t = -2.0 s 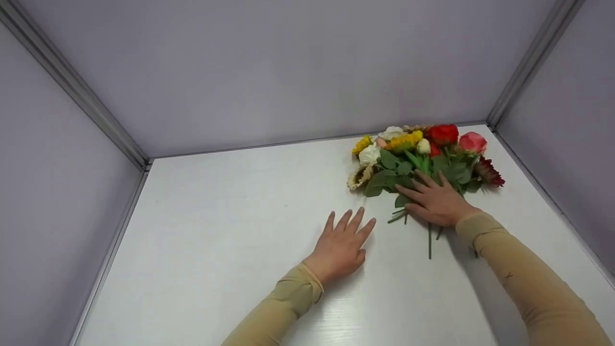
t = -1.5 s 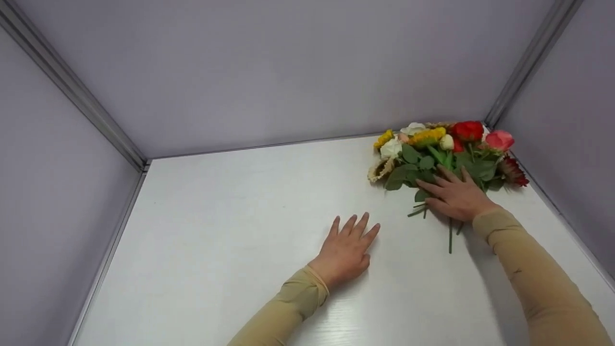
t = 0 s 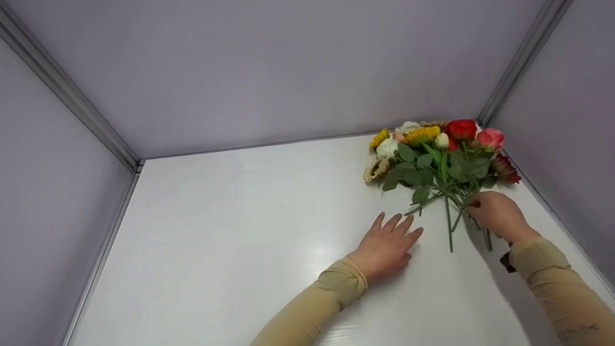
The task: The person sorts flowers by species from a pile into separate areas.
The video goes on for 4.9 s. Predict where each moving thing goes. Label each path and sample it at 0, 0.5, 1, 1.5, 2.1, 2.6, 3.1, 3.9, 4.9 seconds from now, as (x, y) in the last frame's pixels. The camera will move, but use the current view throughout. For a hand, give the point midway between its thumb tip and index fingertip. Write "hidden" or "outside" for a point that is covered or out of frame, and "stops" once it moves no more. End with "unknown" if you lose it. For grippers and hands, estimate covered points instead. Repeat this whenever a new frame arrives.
white rose: (421, 174) (423, 170) (403, 163) (350, 175) (342, 175) (336, 177) (237, 189) (169, 207) (170, 208)
left hand: (415, 239) (399, 226) (380, 200) (358, 190) (349, 189) (341, 195) (235, 204) (169, 222) (225, 193)
right hand: (464, 207) (459, 205) (414, 204) (361, 220) (352, 236) (346, 232) (319, 229) unknown

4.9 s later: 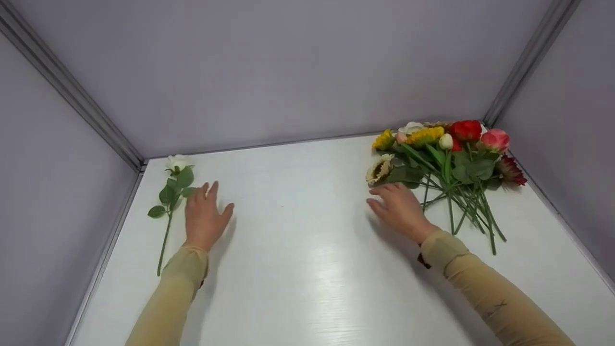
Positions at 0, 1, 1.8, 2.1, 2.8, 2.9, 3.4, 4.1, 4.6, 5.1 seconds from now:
pink rose: (478, 173) (477, 172) (474, 176) (469, 173) (395, 151) (379, 152) (347, 162) (249, 174) (170, 197) (153, 207)
left hand: (226, 192) (407, 241) (421, 247) (412, 240) (354, 215) (354, 214) (347, 215) (243, 221) (165, 240) (155, 243)
right hand: (369, 195) (454, 187) (451, 184) (458, 177) (391, 162) (376, 163) (345, 172) (314, 191) (269, 219) unknown

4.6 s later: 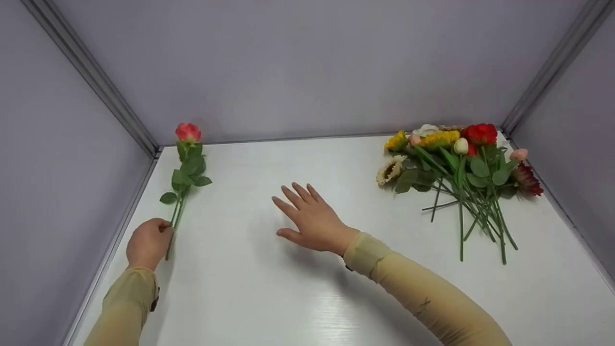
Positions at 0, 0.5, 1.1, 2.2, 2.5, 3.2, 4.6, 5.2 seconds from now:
pink rose: (183, 185) (165, 193) (172, 194) stops
white tulip: (460, 195) (460, 195) (460, 195) (460, 195) (460, 195) (462, 195) (370, 168) (318, 180)
left hand: (176, 226) (165, 228) (169, 227) (340, 217) (401, 242) (445, 262) (365, 214) (314, 213)

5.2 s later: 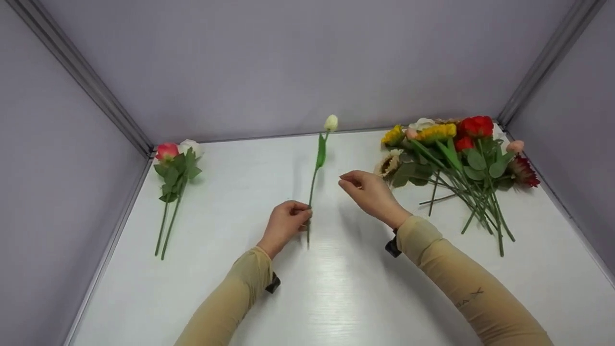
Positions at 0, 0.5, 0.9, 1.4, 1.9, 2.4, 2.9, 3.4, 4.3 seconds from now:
white tulip: (315, 176) (243, 185) (236, 187) (239, 186) stops
left hand: (311, 209) (244, 209) (234, 211) (237, 211) (241, 210) (295, 198) (387, 228) (421, 248) unknown
right hand: (339, 180) (293, 196) (277, 205) (290, 204) (298, 199) (381, 162) (474, 162) (505, 182) (491, 185)

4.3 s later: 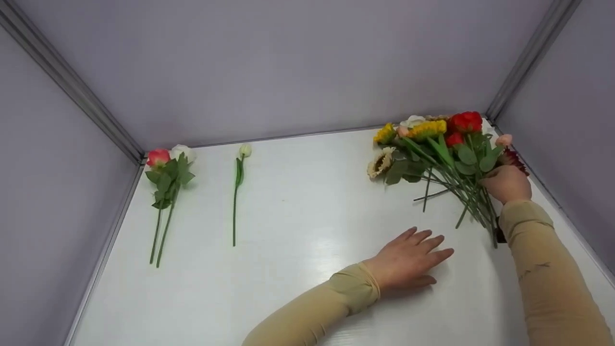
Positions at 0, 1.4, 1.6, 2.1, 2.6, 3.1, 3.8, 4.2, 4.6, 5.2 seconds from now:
red rose: (479, 169) (447, 145) (417, 140) (350, 154) (325, 162) (317, 167) (184, 179) (179, 192) (186, 197) (186, 196)
right hand: (482, 179) (445, 152) (414, 154) (347, 173) (323, 180) (316, 182) (280, 206) (255, 217) (240, 227) (267, 209)

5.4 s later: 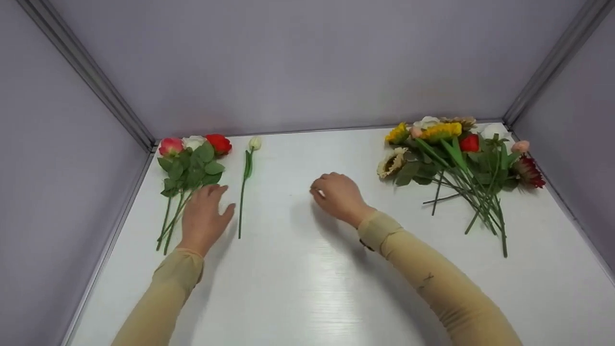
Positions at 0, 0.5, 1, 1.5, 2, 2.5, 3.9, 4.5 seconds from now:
yellow tulip: hidden hidden hidden hidden (468, 170) (471, 169) (381, 152) (345, 164)
left hand: (233, 195) (330, 206) (391, 219) (435, 243) unknown
right hand: (313, 189) (414, 163) (467, 159) (473, 177) (469, 179) (477, 180) (378, 161) (342, 171)

